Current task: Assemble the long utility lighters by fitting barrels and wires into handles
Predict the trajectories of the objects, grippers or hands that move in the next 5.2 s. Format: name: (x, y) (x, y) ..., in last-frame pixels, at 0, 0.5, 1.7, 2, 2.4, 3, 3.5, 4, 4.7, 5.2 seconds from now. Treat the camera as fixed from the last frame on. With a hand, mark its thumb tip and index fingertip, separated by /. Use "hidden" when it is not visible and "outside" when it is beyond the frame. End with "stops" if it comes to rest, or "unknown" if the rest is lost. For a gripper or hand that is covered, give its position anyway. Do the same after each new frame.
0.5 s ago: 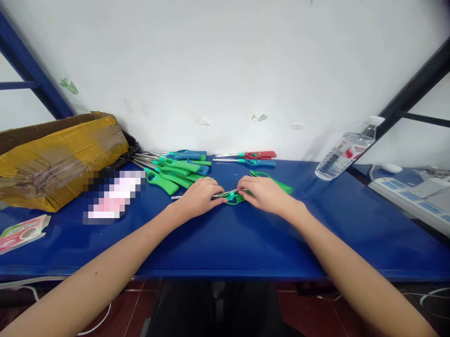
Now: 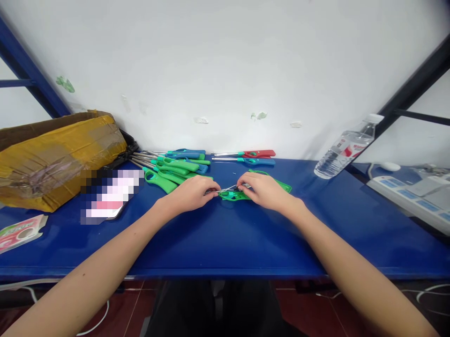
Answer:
small teal plastic trigger: (231, 195) (231, 195) (228, 196) (231, 187) (230, 189) (227, 189) (226, 188) hidden hidden (220, 184)
left hand: (216, 193)/(221, 195) (216, 194)/(221, 198) (222, 192)/(223, 190) (224, 195)/(223, 191) (228, 200)/(225, 191) (219, 194)/(218, 192) (224, 193)/(229, 186) (223, 195)/(223, 183) (228, 194)/(231, 183) (228, 202)/(227, 191)
right hand: (241, 186)/(239, 189) (242, 191)/(240, 194) (233, 197)/(232, 197) (236, 185)/(236, 184) (241, 183)/(239, 184) (236, 190)/(231, 187) (232, 192)/(226, 186) (232, 193)/(229, 182) (236, 191)/(232, 182) (243, 205)/(243, 194)

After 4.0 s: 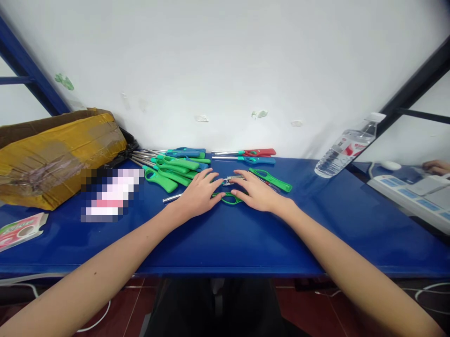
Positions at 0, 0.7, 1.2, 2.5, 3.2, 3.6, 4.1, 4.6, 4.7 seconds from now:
green lighter handle shell half: (237, 198) (238, 197) (239, 195) (239, 190) (239, 190) (239, 190) (240, 191) (236, 190) (236, 190)
left hand: (223, 194)/(224, 181) (228, 193)/(231, 182) (229, 201)/(227, 190) (224, 197)/(224, 188) (224, 196)/(225, 188) (224, 196)/(225, 188) (222, 189)/(224, 181) (218, 189)/(219, 185) (219, 189)/(220, 185)
right hand: (233, 192)/(229, 181) (236, 189)/(233, 180) (243, 204)/(243, 193) (263, 179)/(263, 179) (260, 184)/(261, 183) (263, 183)/(262, 185) (248, 180)/(246, 177) (234, 193)/(230, 181) (235, 192)/(230, 181)

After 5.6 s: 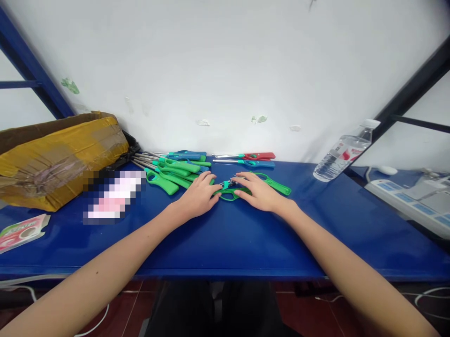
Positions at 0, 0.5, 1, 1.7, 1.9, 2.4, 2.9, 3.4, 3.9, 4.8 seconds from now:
right hand: (235, 193)/(230, 180) (233, 198)/(224, 187) (232, 201)/(223, 188) (238, 190)/(232, 179) (239, 188)/(234, 182) (243, 185)/(241, 185) (244, 185)/(245, 183) (243, 177)/(242, 177) (246, 175)/(244, 181) (244, 184)/(244, 181)

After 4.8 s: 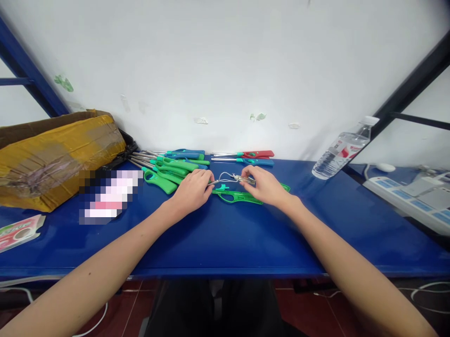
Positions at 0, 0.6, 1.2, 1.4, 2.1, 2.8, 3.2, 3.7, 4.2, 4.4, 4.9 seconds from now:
left hand: (212, 186)/(212, 184) (215, 184)/(217, 185) (214, 183)/(217, 186) (214, 181)/(216, 182) (215, 183)/(216, 184) (216, 186)/(217, 187) stops
right hand: (243, 182)/(243, 180) (247, 177)/(244, 178) (247, 178)/(247, 183) (246, 184)/(245, 186) (250, 191)/(246, 192) (248, 195)/(244, 197) (247, 195)/(244, 196) (246, 194)/(245, 196) (247, 196)/(248, 196) (247, 197)/(246, 196) (252, 191)/(248, 189)

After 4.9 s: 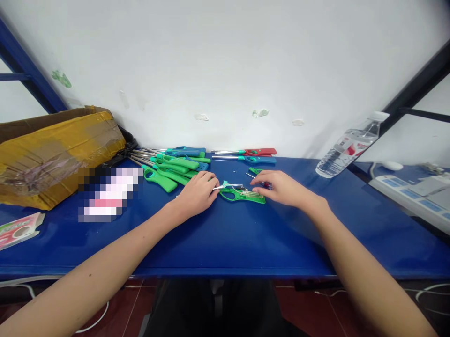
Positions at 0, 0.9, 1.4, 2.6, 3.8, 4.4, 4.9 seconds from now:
right hand: (253, 189)/(250, 188) (256, 191)/(255, 194) (252, 191)/(251, 191) (251, 191)/(251, 192) (241, 187)/(236, 188) stops

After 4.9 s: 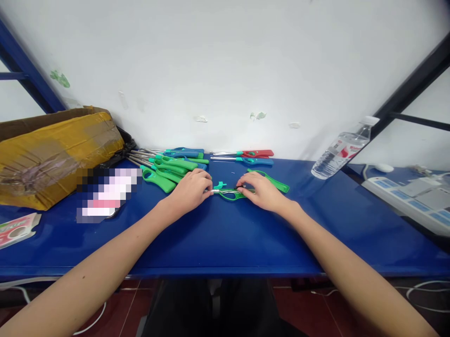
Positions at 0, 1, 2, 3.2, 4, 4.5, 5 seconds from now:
left hand: (212, 192)/(210, 193) (212, 193)/(211, 191) (214, 190)/(216, 193) (215, 190)/(216, 195) (217, 191)/(216, 192) (217, 191)/(217, 192) (227, 193)/(227, 184)

